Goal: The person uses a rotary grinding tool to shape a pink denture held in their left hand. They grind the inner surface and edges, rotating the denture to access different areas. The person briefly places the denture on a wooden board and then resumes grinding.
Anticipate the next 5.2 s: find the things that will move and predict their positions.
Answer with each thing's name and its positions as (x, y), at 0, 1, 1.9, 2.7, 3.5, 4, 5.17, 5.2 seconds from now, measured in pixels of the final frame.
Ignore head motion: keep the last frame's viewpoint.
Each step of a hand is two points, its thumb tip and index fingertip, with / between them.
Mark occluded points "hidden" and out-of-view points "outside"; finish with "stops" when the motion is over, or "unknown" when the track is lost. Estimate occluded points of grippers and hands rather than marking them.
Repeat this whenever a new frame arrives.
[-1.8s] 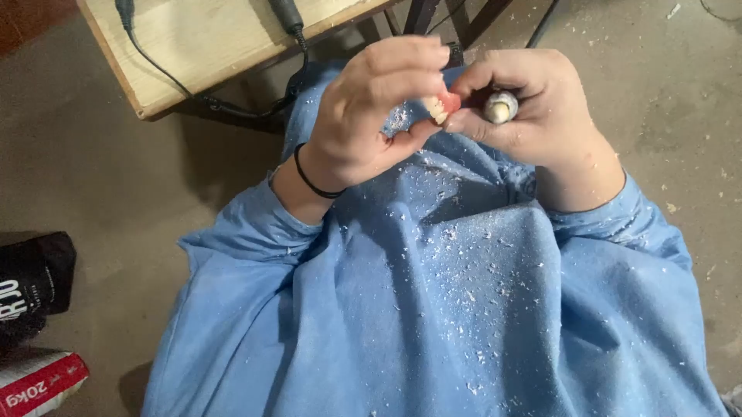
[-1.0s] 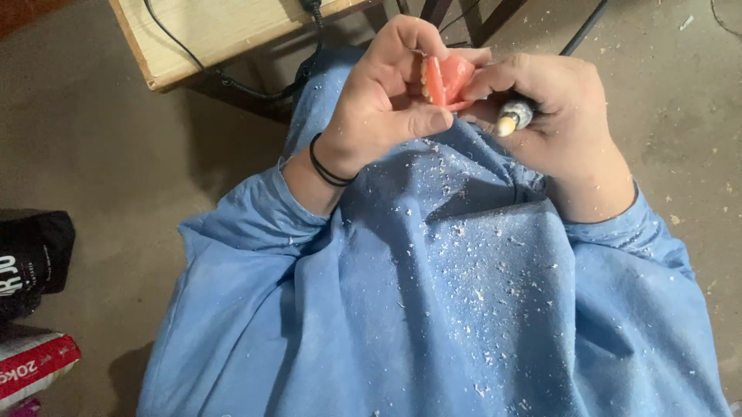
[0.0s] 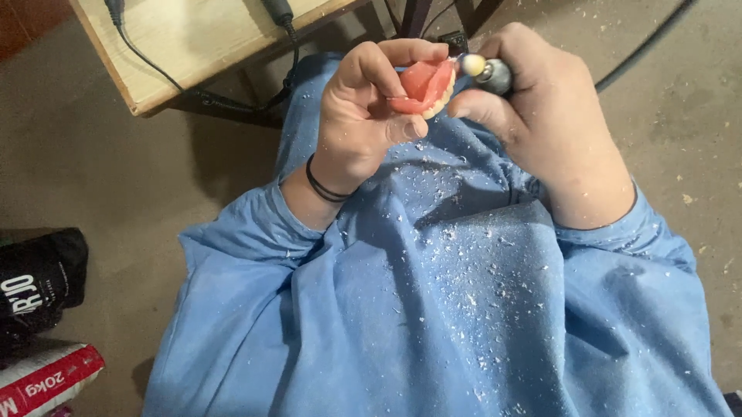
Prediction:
corded rotary grinding tool: (495, 75) (509, 62) (481, 90) (484, 84) (472, 93) stops
left hand: (423, 128)/(397, 95) (436, 126)/(402, 96) (440, 126)/(412, 99) (441, 121)/(413, 100) (438, 121)/(407, 99) (438, 125)/(409, 107) (438, 122)/(404, 111) (438, 122)/(403, 111)
right hand: (444, 97)/(482, 75) (472, 79)/(504, 53) (439, 111)/(469, 81) (444, 109)/(473, 77) (433, 105)/(475, 82) (433, 112)/(474, 87) (430, 111)/(468, 86) (429, 110)/(468, 87)

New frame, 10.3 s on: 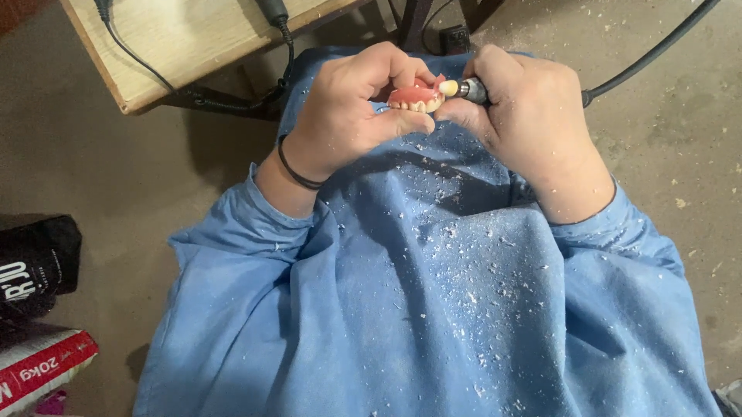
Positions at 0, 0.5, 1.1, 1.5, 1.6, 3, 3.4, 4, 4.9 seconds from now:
pink denture: (416, 97) (413, 95) (420, 97) (422, 95) (424, 101) (423, 98) (420, 104) (434, 93) (409, 83)
corded rotary grinding tool: (474, 89) (470, 92) (488, 105) (490, 97) (484, 91) (477, 102) (513, 75) (497, 122) (516, 71)
left hand: (437, 122)/(408, 100) (437, 117)/(407, 96) (440, 114)/(420, 94) (424, 93)/(430, 87) (429, 96)/(437, 101) (429, 94)/(432, 103) (424, 90)/(436, 102) (423, 130)/(457, 66) (426, 98)/(423, 62)
right hand: (434, 111)/(477, 81) (433, 106)/(474, 85) (434, 130)/(444, 89) (437, 129)/(460, 93) (440, 129)/(477, 88) (432, 127)/(481, 92) (458, 97)/(496, 70) (435, 115)/(455, 100) (474, 87)/(503, 49)

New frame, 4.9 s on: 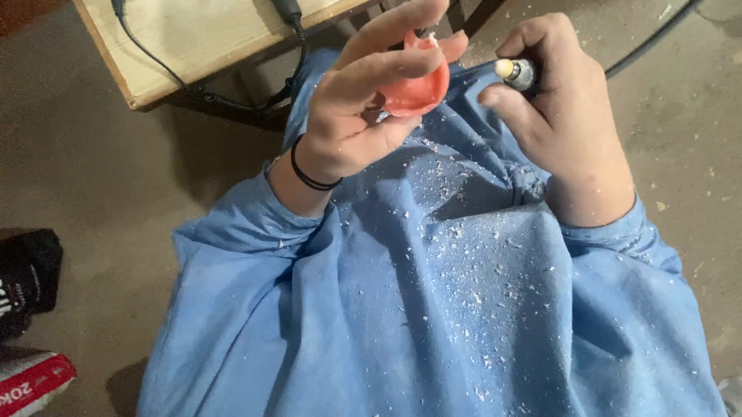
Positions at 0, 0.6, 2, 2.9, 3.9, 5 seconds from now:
pink denture: (417, 83) (412, 88) (419, 90) (425, 92) (444, 93) (452, 96)
corded rotary grinding tool: (523, 74) (513, 77) (473, 98) (472, 103) (481, 101) (492, 96)
left hand: (432, 99)/(433, 61) (401, 94)/(430, 88) (448, 108)/(429, 57) (453, 118)/(446, 60) (437, 114)/(445, 112) (439, 128)/(444, 112)
right hand: (480, 89)/(510, 53) (483, 96)/(500, 71) (429, 116)/(491, 98) (430, 120)/(483, 100) (463, 143)/(456, 90) (471, 138)/(453, 78)

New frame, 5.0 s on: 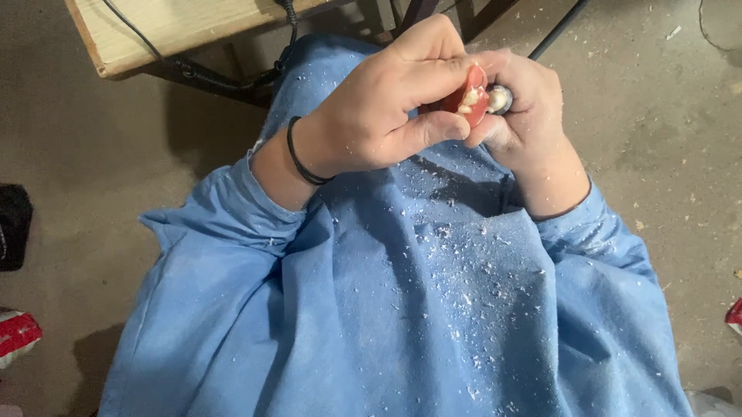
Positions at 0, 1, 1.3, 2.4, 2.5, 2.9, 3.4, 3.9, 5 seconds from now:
pink denture: (471, 96) (467, 113) (464, 108) (471, 72) (469, 63) (461, 57) (456, 56) (456, 61) (448, 86)
corded rotary grinding tool: (499, 100) (494, 102) (494, 102) (511, 92) (511, 87) (504, 80) (502, 79) (502, 83) (483, 95)
left hand: (459, 128)/(456, 112) (468, 124)/(482, 86) (467, 118)/(448, 110) (471, 101)/(488, 47) (473, 94)/(480, 28) (470, 93)/(462, 25) (466, 85)/(455, 25) (474, 92)/(462, 31) (461, 115)/(468, 66)
right hand: (477, 140)/(459, 78) (466, 135)/(464, 102) (461, 130)/(457, 100) (489, 123)/(491, 95) (469, 97)/(496, 91) (468, 99)/(489, 80) (462, 92)/(488, 87) (461, 99)/(500, 93) (446, 116)/(475, 90)

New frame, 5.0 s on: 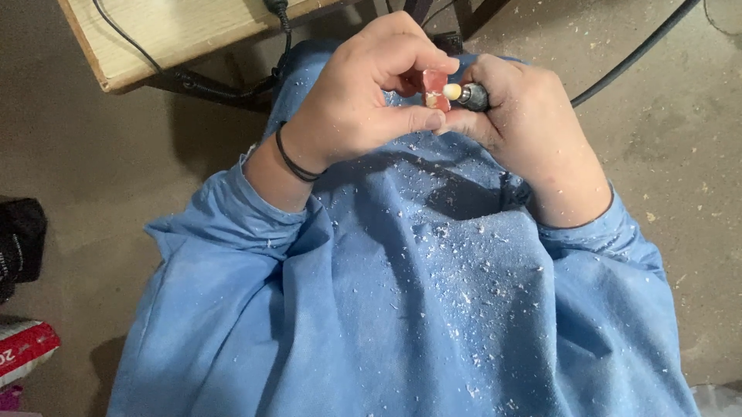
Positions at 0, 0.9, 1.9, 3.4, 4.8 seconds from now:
pink denture: (435, 90) (428, 107) (450, 85) (447, 90) (439, 84)
corded rotary grinding tool: (473, 96) (467, 107) (491, 100) (487, 105) (493, 93)
left hand: (450, 118)/(453, 70) (435, 132)/(449, 101) (457, 109)/(468, 59) (451, 106)/(462, 82) (423, 117)/(446, 52)
right hand: (437, 119)/(466, 91) (425, 138)/(467, 110) (453, 134)/(480, 105) (442, 137)/(468, 107) (449, 110)/(495, 90)

